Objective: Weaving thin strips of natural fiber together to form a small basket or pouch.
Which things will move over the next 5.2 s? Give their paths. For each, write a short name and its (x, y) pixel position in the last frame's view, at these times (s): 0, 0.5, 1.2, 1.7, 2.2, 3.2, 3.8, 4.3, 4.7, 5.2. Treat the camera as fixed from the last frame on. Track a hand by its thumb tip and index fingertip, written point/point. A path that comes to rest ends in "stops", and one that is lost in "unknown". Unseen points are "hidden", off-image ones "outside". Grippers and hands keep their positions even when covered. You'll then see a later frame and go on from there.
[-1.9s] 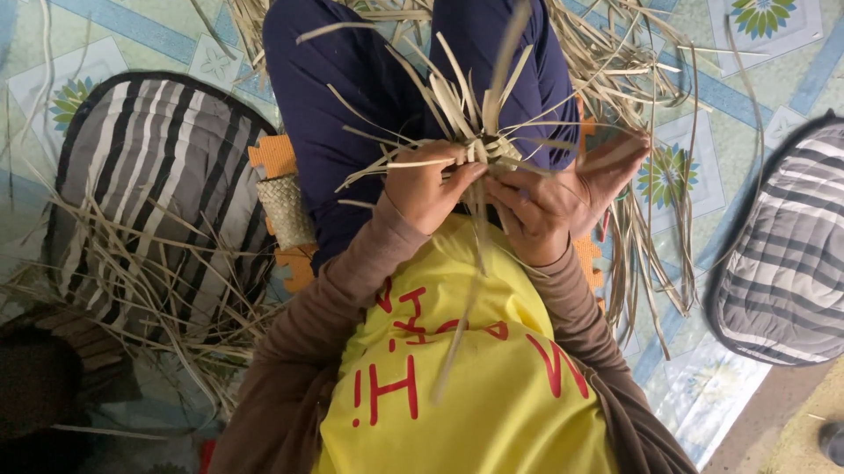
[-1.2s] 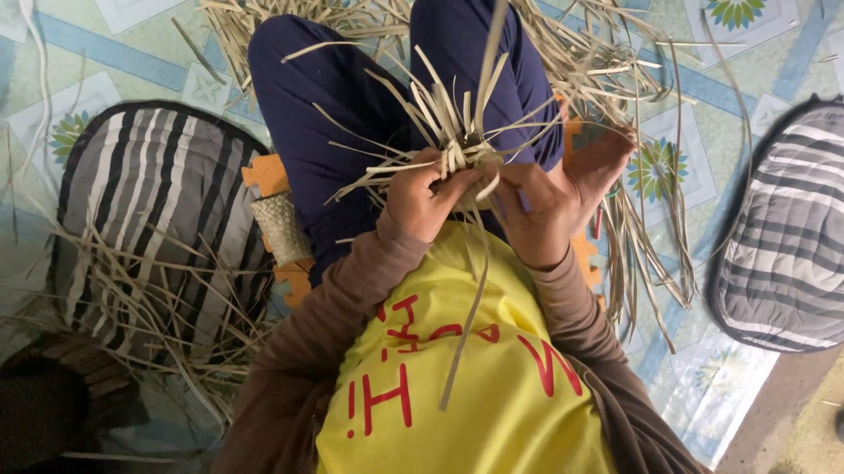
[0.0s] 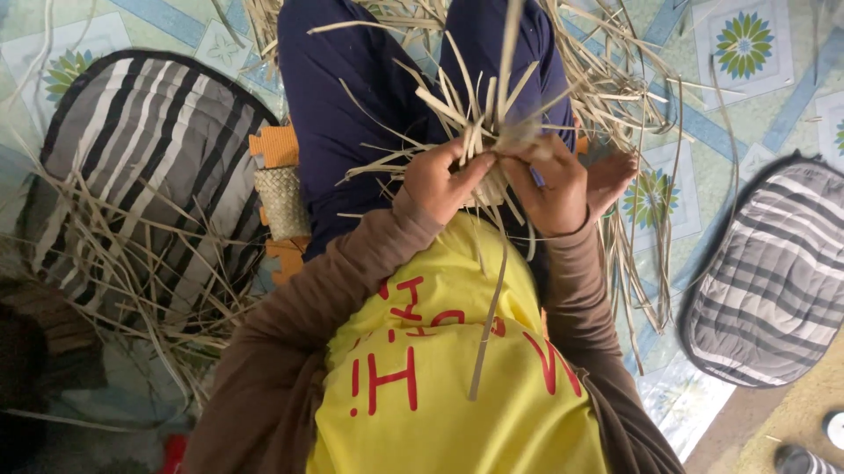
left hand: (491, 158)/(480, 161) (490, 138)/(491, 152) (473, 161)/(457, 163) (491, 165)/(481, 164) (485, 167)/(470, 168) (455, 165)/(456, 174) (480, 163)/(475, 169) (487, 154)/(474, 172) (483, 148)/(485, 140) (481, 160)/(484, 152)
right hand: (498, 161)/(498, 151) (476, 185)/(488, 154) (486, 180)/(476, 160) (538, 169)/(536, 152) (499, 183)/(488, 173) (495, 174)/(488, 172) (499, 171)/(493, 173) (499, 160)/(504, 160) (497, 151)/(506, 148) (504, 178)/(496, 169)

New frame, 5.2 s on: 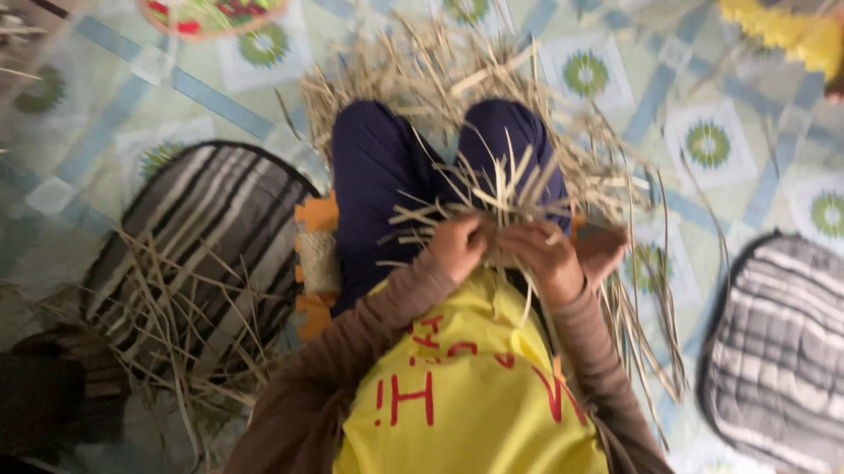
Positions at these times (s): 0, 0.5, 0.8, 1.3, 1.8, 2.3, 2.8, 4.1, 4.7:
left hand: (485, 236)/(487, 230) (493, 237)/(495, 232) (491, 242)/(489, 240) (495, 242)/(491, 238) (495, 243)/(479, 256) (500, 240)/(496, 237) (500, 239)/(493, 247) (505, 239)/(502, 241) (509, 240)/(508, 252)
right hand: (505, 246)/(497, 239) (497, 235)/(508, 234) (501, 248)/(496, 248) (497, 234)/(507, 230) (507, 254)/(499, 249) (503, 226)/(513, 231) (515, 254)/(500, 255) (517, 255)/(509, 252) (502, 249)/(514, 236)

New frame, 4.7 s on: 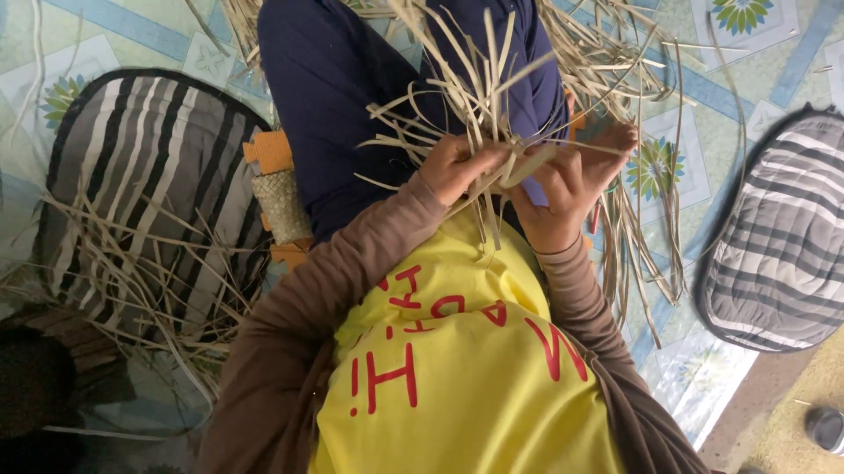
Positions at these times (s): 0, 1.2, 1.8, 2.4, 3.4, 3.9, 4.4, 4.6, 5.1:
left hand: (506, 152)/(503, 166) (478, 170)/(463, 167) (478, 162)/(473, 162) (472, 151)/(473, 159) (490, 158)/(484, 157) (490, 156)/(483, 149) (489, 155)/(479, 162) (495, 153)/(484, 160) (496, 156)/(492, 145)
right hand: (496, 173)/(511, 156) (521, 172)/(520, 154) (488, 163)/(485, 148) (487, 183)/(479, 168) (501, 141)/(493, 140) (496, 142)/(499, 147) (506, 166)/(497, 159) (497, 144)/(502, 140) (504, 137)/(503, 145)

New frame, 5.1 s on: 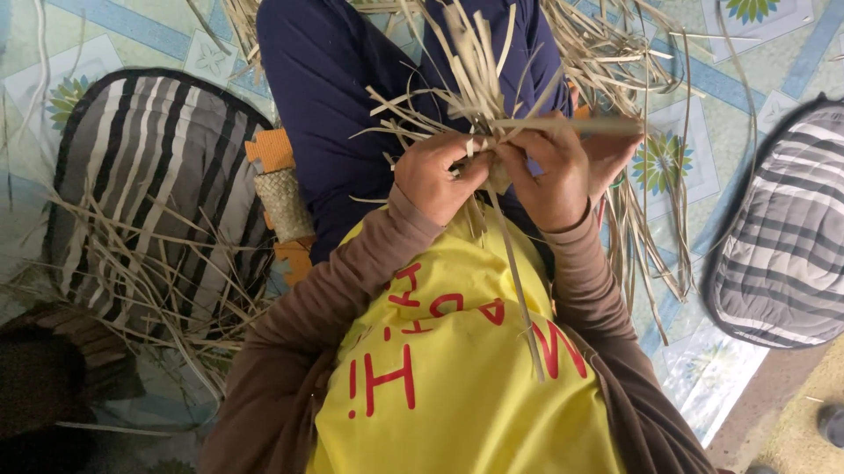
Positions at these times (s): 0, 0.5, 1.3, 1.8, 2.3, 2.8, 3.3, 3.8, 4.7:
left hand: (495, 152)/(491, 140) (496, 155)/(489, 151) (502, 161)/(489, 166) (495, 152)/(485, 165) (470, 176)/(468, 175) (464, 153)/(451, 144) (469, 160)/(459, 166) (483, 162)/(475, 166) (480, 148)/(482, 152)
right hand: (502, 132)/(501, 140) (513, 161)/(503, 161) (510, 168)/(506, 155) (504, 162)/(509, 146) (499, 166)/(480, 137) (502, 150)/(488, 147) (527, 174)/(530, 172) (500, 169)/(491, 156) (502, 169)/(484, 157)

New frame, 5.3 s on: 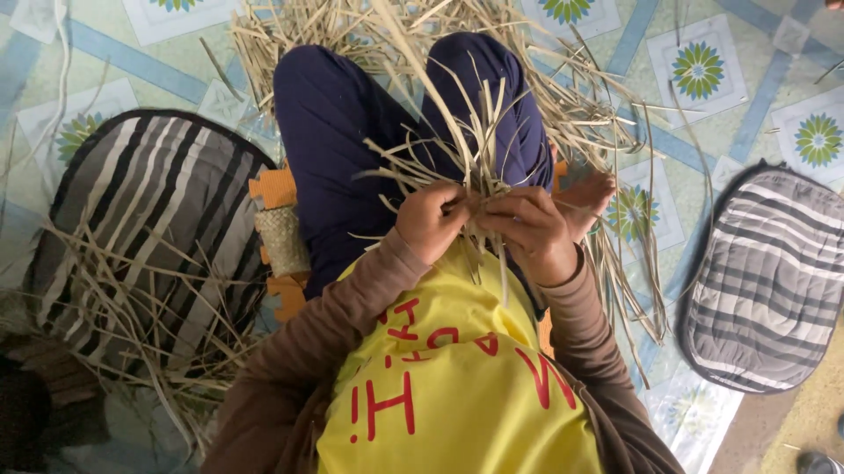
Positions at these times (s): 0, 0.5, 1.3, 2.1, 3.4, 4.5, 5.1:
left hand: (468, 196)/(471, 196) (477, 200)/(474, 194) (480, 190)/(474, 197) (489, 198)/(479, 210) (453, 192)/(460, 204) (465, 206)/(456, 209) (463, 198)/(460, 202)
right hand: (489, 214)/(478, 215) (487, 200)/(487, 198) (494, 205)/(488, 199) (499, 203)/(512, 199) (480, 211)/(479, 188) (502, 220)/(485, 199) (462, 187)/(470, 184)

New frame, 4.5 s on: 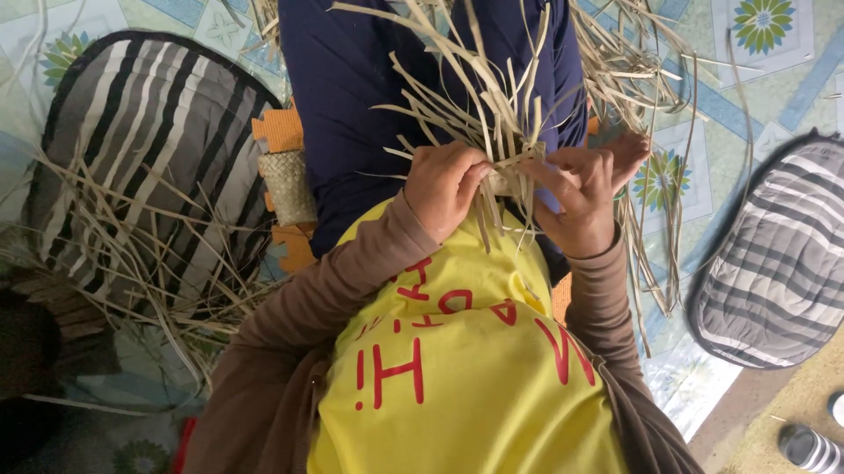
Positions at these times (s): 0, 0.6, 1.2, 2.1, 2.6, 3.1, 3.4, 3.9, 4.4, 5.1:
left hand: (496, 168)/(484, 171) (493, 159)/(490, 163) (496, 155)/(500, 156) (507, 152)/(503, 143) (507, 155)/(481, 178) (514, 156)/(482, 173) (509, 155)/(490, 165) (520, 173)/(493, 178) (499, 185)/(494, 178) (500, 157)/(492, 152)
right hand: (533, 186)/(519, 162) (497, 147)/(506, 143) (510, 142)/(506, 140) (511, 148)/(529, 140) (525, 173)/(512, 173) (519, 175)/(516, 168) (523, 188)/(512, 181) (521, 157)/(532, 143) (524, 193)/(516, 183) (502, 207)/(490, 193)

